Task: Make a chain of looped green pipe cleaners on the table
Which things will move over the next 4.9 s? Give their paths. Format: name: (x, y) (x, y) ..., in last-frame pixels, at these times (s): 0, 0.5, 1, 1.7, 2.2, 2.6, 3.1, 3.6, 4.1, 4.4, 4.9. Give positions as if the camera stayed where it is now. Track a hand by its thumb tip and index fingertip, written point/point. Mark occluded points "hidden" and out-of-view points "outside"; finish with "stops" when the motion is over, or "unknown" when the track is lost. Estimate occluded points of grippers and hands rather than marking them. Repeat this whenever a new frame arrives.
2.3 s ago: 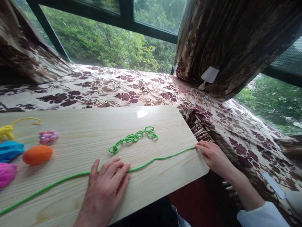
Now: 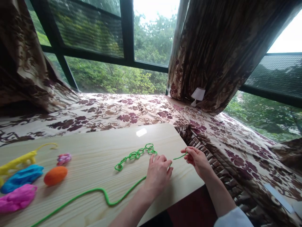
long green strand: (105, 195) (107, 206) stops
short green strand piece: (181, 156) (144, 176) (124, 179) (113, 168) (112, 169) (114, 169) (113, 170) (112, 172) (112, 175) (114, 175) (114, 177)
right hand: (186, 149)/(182, 151) (151, 173)/(150, 165) (122, 166)/(121, 166) (119, 166)/(117, 169) (118, 169)/(114, 170) (120, 167)/(114, 167) (117, 163)/(116, 168) (122, 164)/(120, 165) (132, 166)/(127, 167) (125, 168)/(125, 171) (125, 176)/(121, 179)

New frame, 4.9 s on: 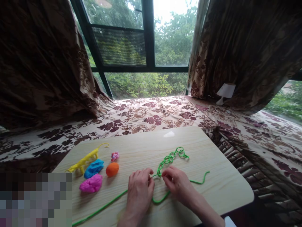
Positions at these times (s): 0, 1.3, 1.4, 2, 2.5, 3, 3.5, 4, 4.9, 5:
long green strand: (154, 202) (154, 202) (154, 202) (154, 202) (154, 202) (154, 202) (154, 202) (154, 202) (149, 192) (147, 191)
green chain of loops: (170, 158) (171, 157) (171, 157) (171, 156) (171, 156) (171, 158) (169, 159) (167, 150) stops
short green strand piece: (157, 175) (159, 174) (159, 174) (159, 173) (159, 174) (158, 177) (159, 168) (154, 161) stops
left hand: (151, 179)/(155, 176) (156, 171)/(157, 170) (157, 171)/(158, 170) (159, 173)/(160, 171) (160, 176)/(161, 173) (154, 184)/(157, 177) (156, 172)/(160, 170) (149, 170)/(156, 161) (186, 185)/(190, 181) (183, 183)/(185, 176)
right hand: (166, 177)/(163, 178) (163, 173)/(159, 174) (162, 174)/(158, 174) (161, 174)/(157, 172) (163, 174)/(158, 175) (172, 170)/(167, 167) (177, 162)/(168, 157) (182, 146)/(179, 144) (193, 180)/(190, 181) (189, 180)/(185, 183)

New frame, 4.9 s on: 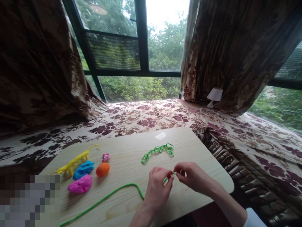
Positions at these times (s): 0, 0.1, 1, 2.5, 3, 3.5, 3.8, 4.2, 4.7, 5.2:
long green strand: (138, 187) (135, 187) (132, 184) (139, 192) stops
short green strand piece: hidden hidden (178, 158) (149, 165) (147, 165) stops
left hand: (172, 179)/(175, 175) (169, 177)/(171, 171) (163, 171)/(165, 168) (146, 162)/(147, 164) (145, 165)/(147, 164) (146, 167)/(147, 163) (145, 165)/(145, 162) (146, 166)/(147, 162) (144, 164)/(145, 161) (145, 163)/(145, 160)
right hand: (179, 174)/(176, 176) (175, 174)/(171, 177) (185, 153)/(181, 153) (154, 162)/(154, 161) (151, 164)/(151, 162) (149, 166)/(151, 158) (147, 169)/(147, 164) (147, 167)/(147, 165) (149, 167)/(147, 166) (151, 169)/(147, 164)

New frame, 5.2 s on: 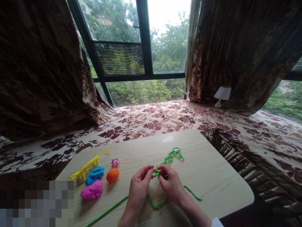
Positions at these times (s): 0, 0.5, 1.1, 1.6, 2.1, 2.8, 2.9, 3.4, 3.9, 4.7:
left hand: (154, 170)/(154, 167) (155, 171)/(156, 168) (157, 174)/(157, 168) (156, 174)/(157, 173) (156, 175)/(158, 172) (154, 174)/(158, 171) (154, 174)/(157, 171) (154, 173)/(158, 176) (156, 175)/(160, 175) (155, 176)/(157, 179)

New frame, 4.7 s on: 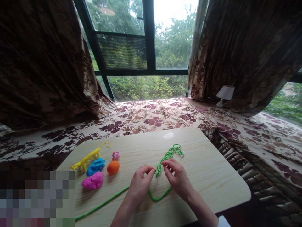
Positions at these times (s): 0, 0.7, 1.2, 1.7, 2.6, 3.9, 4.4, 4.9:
long green strand: (151, 195) (151, 195) (138, 187) (138, 190) (122, 191) stops
green chain of loops: (168, 154) (164, 154) (164, 154) (164, 154) (164, 154) (163, 153) (164, 153) (162, 155)
short green strand piece: (158, 172) (148, 164) (150, 168) (150, 168) (150, 168) hidden hidden hidden
short green strand piece: hidden hidden hidden hidden (159, 162) (151, 167) (150, 169) (147, 172)
left hand: (156, 169)/(157, 173) (146, 166)/(150, 162) (165, 190)/(169, 185) (173, 184)/(176, 185) (150, 186)/(156, 183) (149, 172)/(150, 170) (147, 173)/(149, 172) (143, 177)/(145, 174)
right hand: (166, 168)/(161, 165) (183, 169)/(178, 167) (186, 182)/(184, 182) (179, 182)/(176, 184) (163, 162)/(163, 155) (154, 163)/(153, 161) (153, 164)/(153, 162) (151, 172)/(148, 171)

